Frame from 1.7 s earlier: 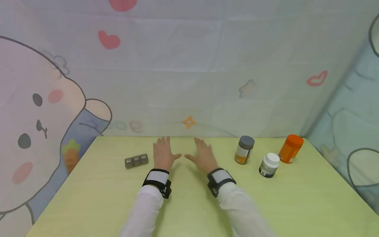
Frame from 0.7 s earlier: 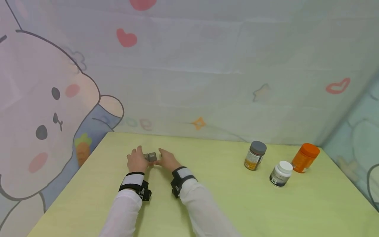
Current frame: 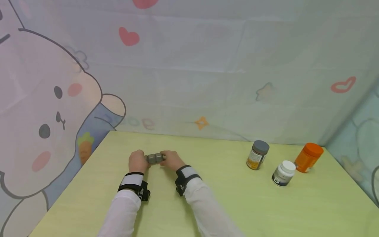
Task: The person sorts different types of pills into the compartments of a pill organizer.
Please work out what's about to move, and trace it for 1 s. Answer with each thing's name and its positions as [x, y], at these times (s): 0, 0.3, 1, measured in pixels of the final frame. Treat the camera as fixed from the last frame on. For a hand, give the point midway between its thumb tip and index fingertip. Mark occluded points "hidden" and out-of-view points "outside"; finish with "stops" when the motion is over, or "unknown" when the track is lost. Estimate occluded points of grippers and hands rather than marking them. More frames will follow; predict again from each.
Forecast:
gray pill organizer: [154, 159] [163, 160] [191, 168]
left hand: [156, 159] [164, 162] [190, 168]
right hand: [168, 156] [176, 157] [204, 164]

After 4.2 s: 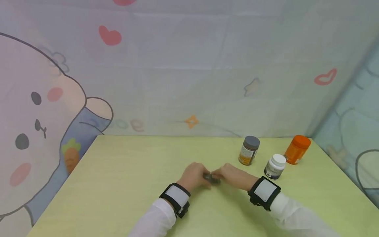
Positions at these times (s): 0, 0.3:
right hand: [217, 173] [216, 165]

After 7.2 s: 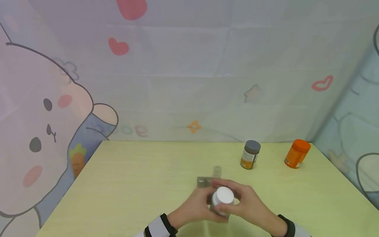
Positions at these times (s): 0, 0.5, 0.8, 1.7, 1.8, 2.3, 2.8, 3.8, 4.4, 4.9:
white pill bottle: [221, 205] [218, 218] stops
white bottle cap: [224, 196] [221, 210] [220, 213] [219, 211] [218, 211] [218, 211] [218, 210] [218, 210] [219, 203] [236, 178]
left hand: [230, 201] [225, 216] stops
right hand: [217, 188] [216, 199] [215, 201] [217, 202] [220, 202] [213, 202] [219, 200] [216, 200] [218, 197] [235, 175]

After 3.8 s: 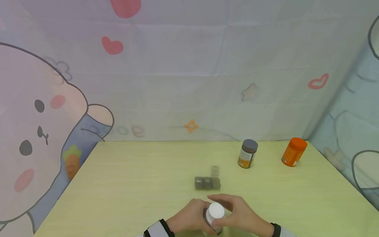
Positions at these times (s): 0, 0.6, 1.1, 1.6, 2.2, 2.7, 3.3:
white bottle cap: [216, 211] [217, 204] [234, 179] [251, 176] [258, 193] [258, 204] [259, 204]
right hand: [214, 201] [216, 197] [232, 175] [249, 172] [257, 188] [257, 199] [248, 182]

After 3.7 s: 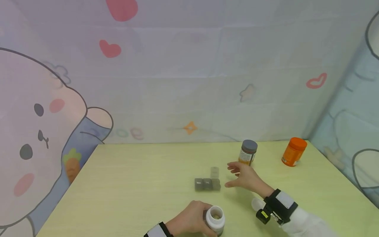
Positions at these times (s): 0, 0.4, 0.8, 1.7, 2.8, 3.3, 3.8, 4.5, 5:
white pill bottle: hidden [215, 221] [215, 221] [215, 220] [207, 170] [205, 177] [208, 179] [211, 180] [211, 180]

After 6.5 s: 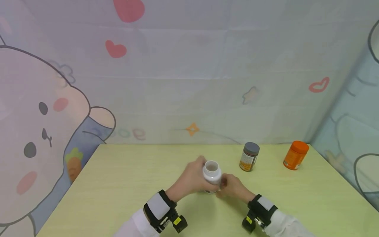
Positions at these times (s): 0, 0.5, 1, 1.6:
white pill bottle: [212, 175] [216, 209] [218, 218] [218, 218]
left hand: [217, 174] [222, 204] [223, 212] [223, 214]
right hand: [221, 183] [221, 181] [220, 183] [228, 170]

